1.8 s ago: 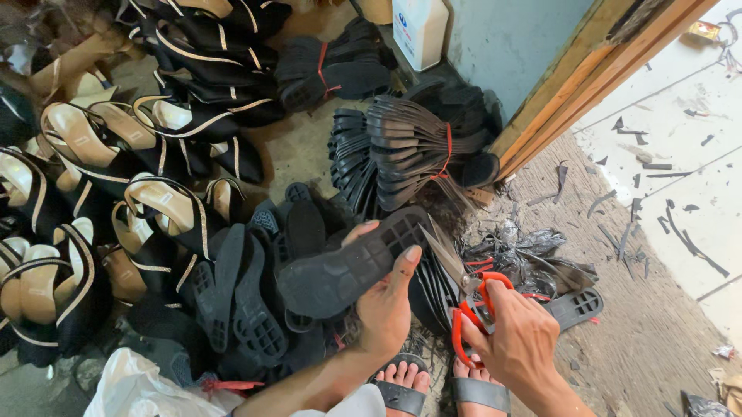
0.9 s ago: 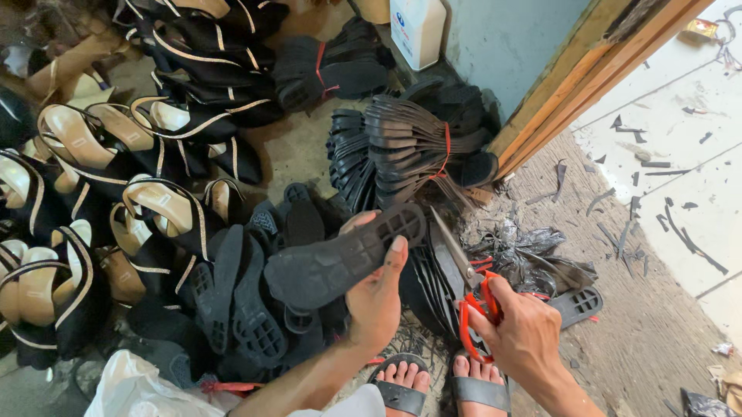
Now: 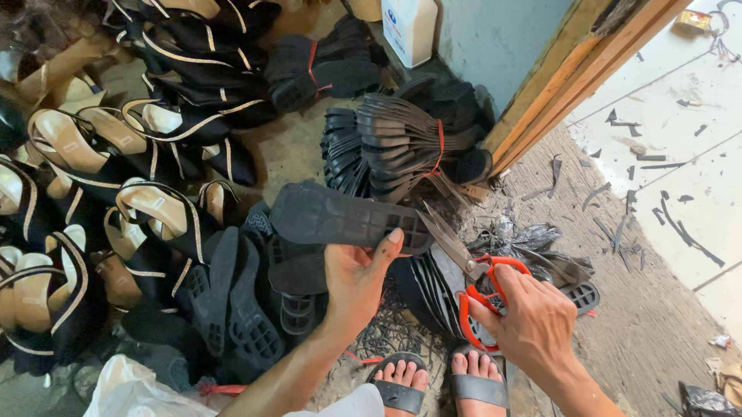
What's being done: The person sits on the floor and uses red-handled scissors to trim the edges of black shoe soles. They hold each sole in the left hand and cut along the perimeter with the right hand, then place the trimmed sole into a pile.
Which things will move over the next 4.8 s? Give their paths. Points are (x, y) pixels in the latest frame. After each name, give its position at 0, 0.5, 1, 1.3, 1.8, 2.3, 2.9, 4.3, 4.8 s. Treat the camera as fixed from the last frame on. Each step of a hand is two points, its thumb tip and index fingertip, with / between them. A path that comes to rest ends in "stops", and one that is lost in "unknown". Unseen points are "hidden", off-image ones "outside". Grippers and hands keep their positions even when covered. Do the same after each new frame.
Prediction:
red-handled scissors: (473, 270) (485, 286) (551, 256) (597, 267) (519, 381) (476, 388) (491, 338) (489, 359) (478, 335)
black rubber shoe sole: (348, 221) (355, 206) (326, 209) (367, 253) (340, 314) (312, 334) (326, 247) (362, 322) (369, 295)
left hand: (394, 234)/(388, 224) (380, 225)/(356, 179) (339, 221)/(346, 206) (398, 279)/(373, 241) (405, 345)/(363, 309) (374, 369)/(338, 328) (364, 285)/(329, 227) (413, 378)/(357, 319) (392, 321)/(367, 287)
right hand: (469, 302)/(496, 273) (481, 306)/(502, 309) (557, 277)/(585, 277) (614, 315)/(650, 312) outside/(534, 365) outside/(488, 376) (515, 358)/(508, 322) outside/(523, 357) (473, 389)/(501, 325)

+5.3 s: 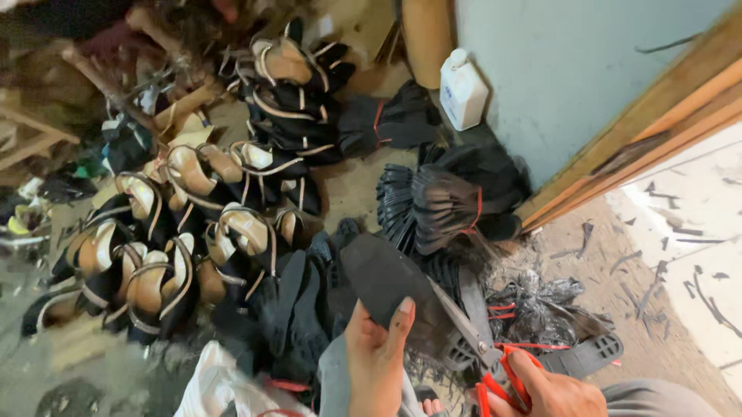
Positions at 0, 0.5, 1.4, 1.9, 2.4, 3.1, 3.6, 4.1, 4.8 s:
red-handled scissors: (487, 352) (508, 365) (491, 369) (484, 356) (499, 350) (535, 349) (531, 357) (545, 343) (502, 375)
black rubber shoe sole: (403, 295) (434, 314) (431, 386) (425, 368) (426, 373) (411, 377) (406, 385) (407, 381) (376, 320)
left hand: (407, 299)/(398, 282) (438, 320)/(424, 291) (435, 381)/(423, 333) (414, 351)/(413, 318) (422, 356)/(419, 311) (415, 355)/(422, 304) (412, 375)/(433, 320) (423, 360)/(432, 336) (418, 336)/(399, 315)
right hand: (487, 390)/(505, 338) (489, 408)/(525, 368) outside/(516, 387) (485, 401)/(511, 365) (505, 399)/(528, 353) (540, 398)/(559, 348) (550, 409)/(558, 352) (557, 389)/(574, 343) (491, 410)/(520, 369)

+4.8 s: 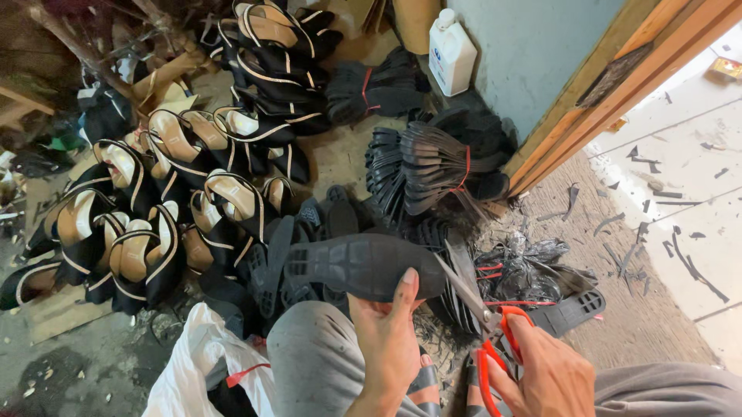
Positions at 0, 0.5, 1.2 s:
black rubber shoe sole: (365, 266) (373, 253) (380, 245)
left hand: (407, 279)/(388, 263) (418, 280)/(398, 256) (413, 269)/(393, 238)
right hand: (479, 352)/(507, 313) (493, 354)/(520, 327) (486, 348)/(514, 312)

